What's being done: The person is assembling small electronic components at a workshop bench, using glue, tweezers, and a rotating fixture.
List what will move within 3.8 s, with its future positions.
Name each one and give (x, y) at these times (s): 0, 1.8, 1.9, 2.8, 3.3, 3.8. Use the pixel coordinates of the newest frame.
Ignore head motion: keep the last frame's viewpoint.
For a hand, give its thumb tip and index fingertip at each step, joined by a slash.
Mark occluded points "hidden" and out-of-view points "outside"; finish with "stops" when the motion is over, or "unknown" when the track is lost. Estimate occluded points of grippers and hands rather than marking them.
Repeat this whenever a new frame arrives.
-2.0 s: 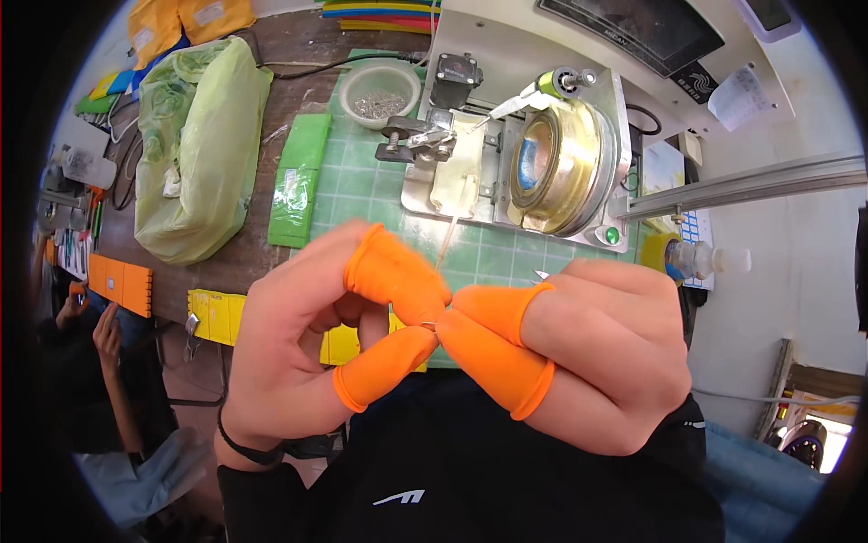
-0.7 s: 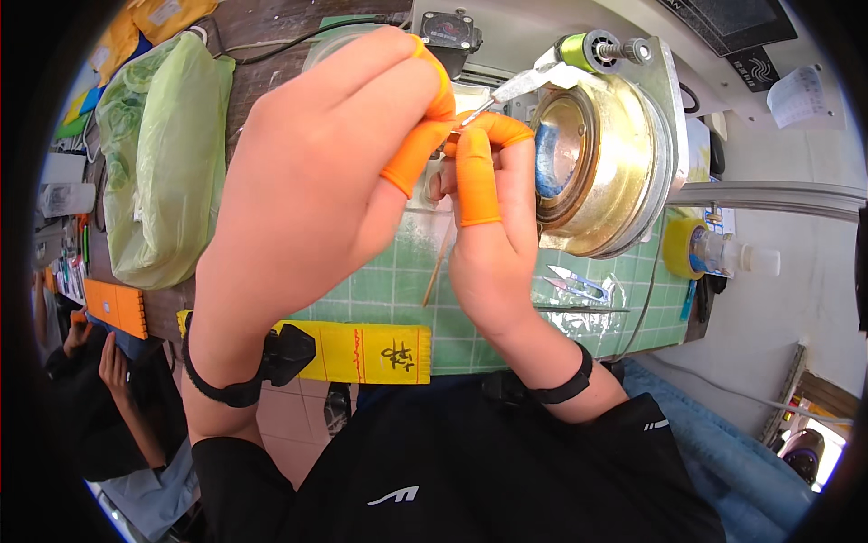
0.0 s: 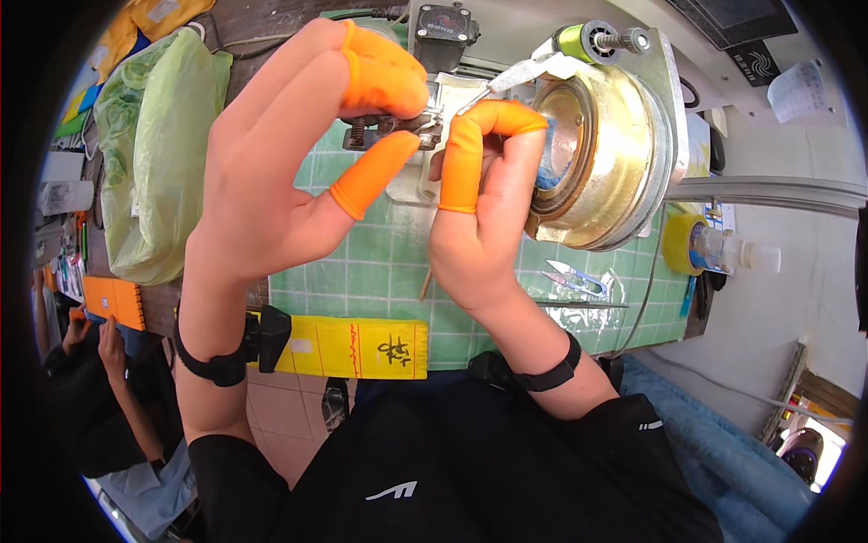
left hand: (391, 132)/(406, 83) (300, 193)/(316, 175) (303, 196)/(318, 184) (541, 396)/(561, 372) (621, 415)/(622, 363) (776, 487)/(765, 410)
right hand: (453, 139)/(464, 121) (466, 394)/(464, 392) (471, 390)/(465, 391) (561, 486)/(589, 439) unknown

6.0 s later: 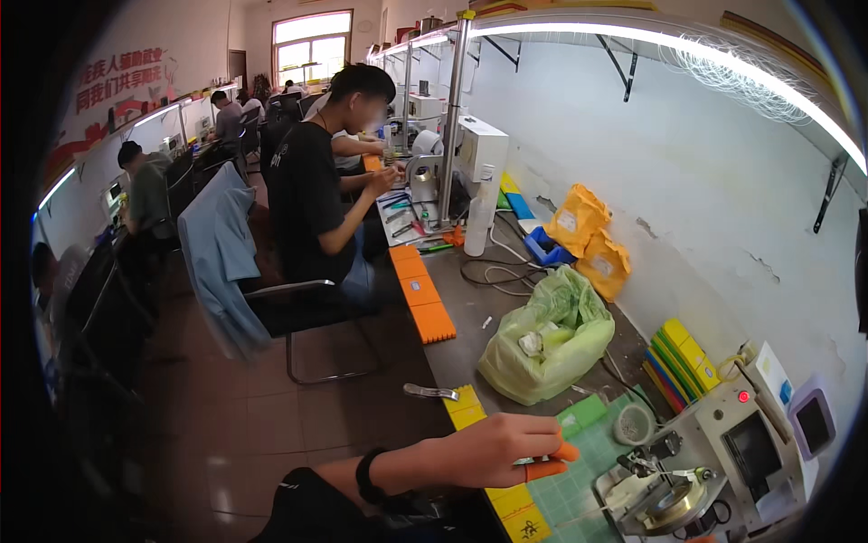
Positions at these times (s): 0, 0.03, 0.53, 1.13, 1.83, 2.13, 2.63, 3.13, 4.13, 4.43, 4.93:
left hand: (563, 473)/(569, 463) (563, 469)/(570, 458) (652, 462)/(675, 454) (645, 468)/(664, 462) (605, 436)/(618, 431) (614, 436)/(632, 427) (588, 399)/(609, 386) (623, 417)/(641, 409) (698, 424)/(694, 429) (716, 453)/(744, 450) (657, 455)/(662, 450)
right hand: outside (687, 536)/(690, 535) (674, 511)/(678, 501) (675, 525)/(683, 520) (671, 533)/(680, 525) outside/(698, 537) outside unknown

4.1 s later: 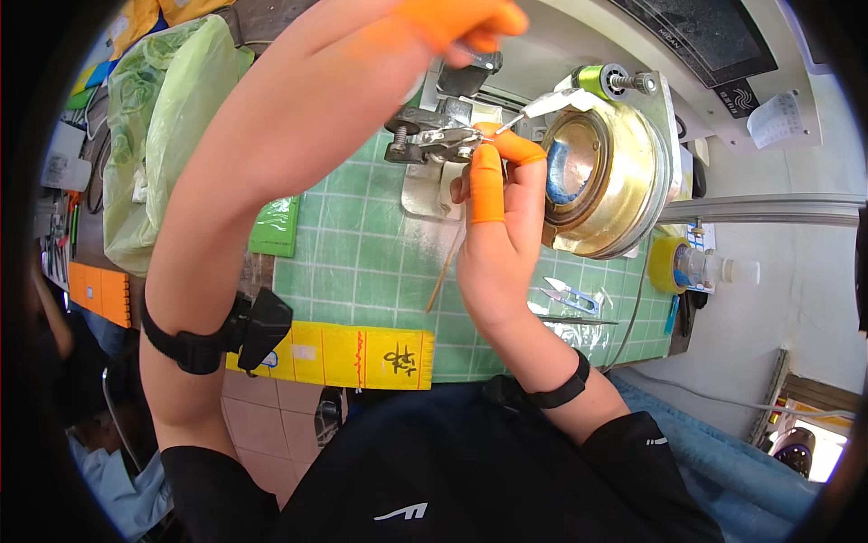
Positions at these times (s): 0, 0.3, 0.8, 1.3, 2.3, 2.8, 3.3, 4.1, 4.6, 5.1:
wooden cotton swab: (445, 269) (445, 269) (445, 269) (445, 269) (445, 269) (453, 239) (535, 262) (485, 260) (460, 259) (460, 259)
left hand: outside/(498, 20) (620, 52)/(672, 29) (450, 136)/(454, 114) (415, 367)/(421, 342) (430, 316)/(434, 305) (441, 337)/(447, 328) (434, 312)/(436, 309) (445, 307)/(441, 304) (404, 112)/(411, 98) (370, 95)/(384, 71)
right hand: (480, 157)/(481, 134) (496, 143)/(493, 126) (487, 149)/(476, 132) (473, 159)/(470, 150) (461, 321)/(461, 294) (460, 302)/(448, 272) (529, 354)/(529, 315) (562, 291)/(601, 239) (622, 376)/(593, 369) (472, 359)/(449, 363)

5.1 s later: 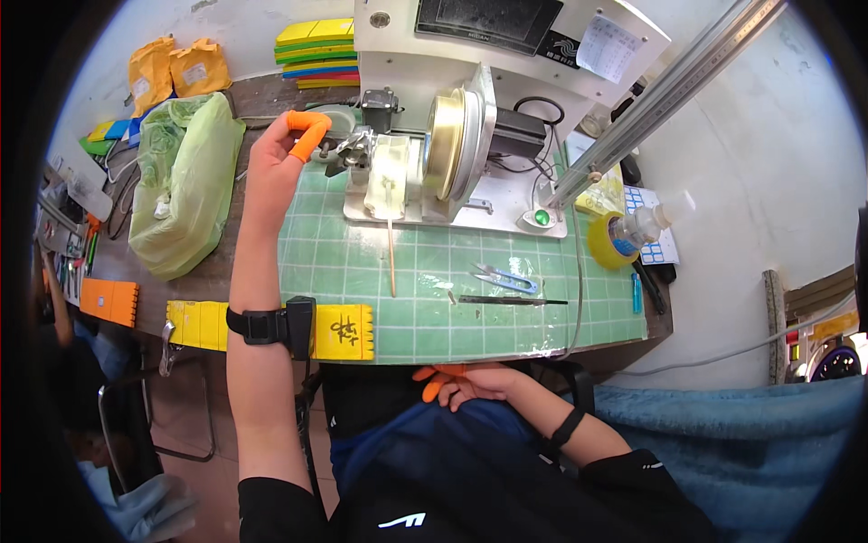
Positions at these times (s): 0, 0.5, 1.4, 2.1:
left hand: (315, 139)/(322, 122) (296, 146)/(301, 130) (298, 145)/(304, 124) (340, 128)/(337, 123)
right hand: (437, 371)/(418, 381) (431, 333)/(403, 332) (486, 332)/(472, 312) (458, 317)/(456, 315)

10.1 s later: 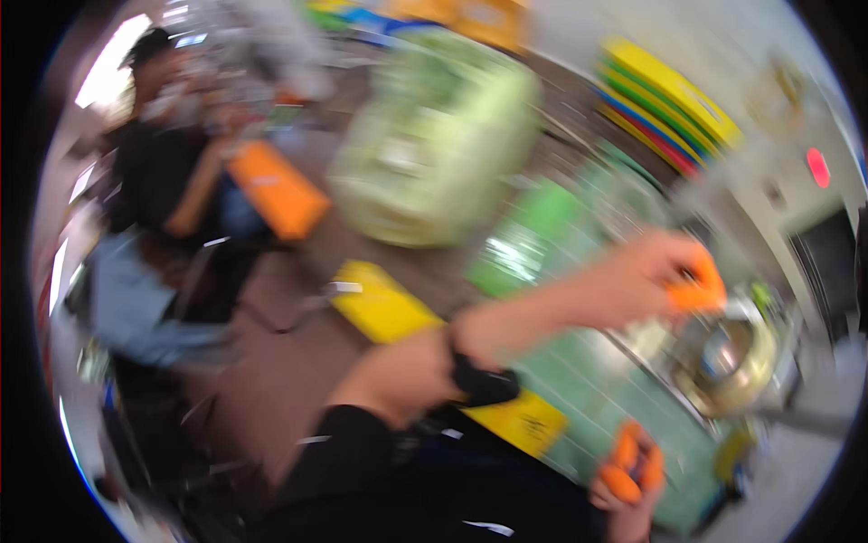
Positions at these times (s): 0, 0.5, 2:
left hand: (707, 301)/(708, 298) (511, 262)/(507, 258) (502, 217)/(496, 213)
right hand: (652, 446)/(625, 474) (639, 443)/(611, 450) (637, 438)/(609, 445)

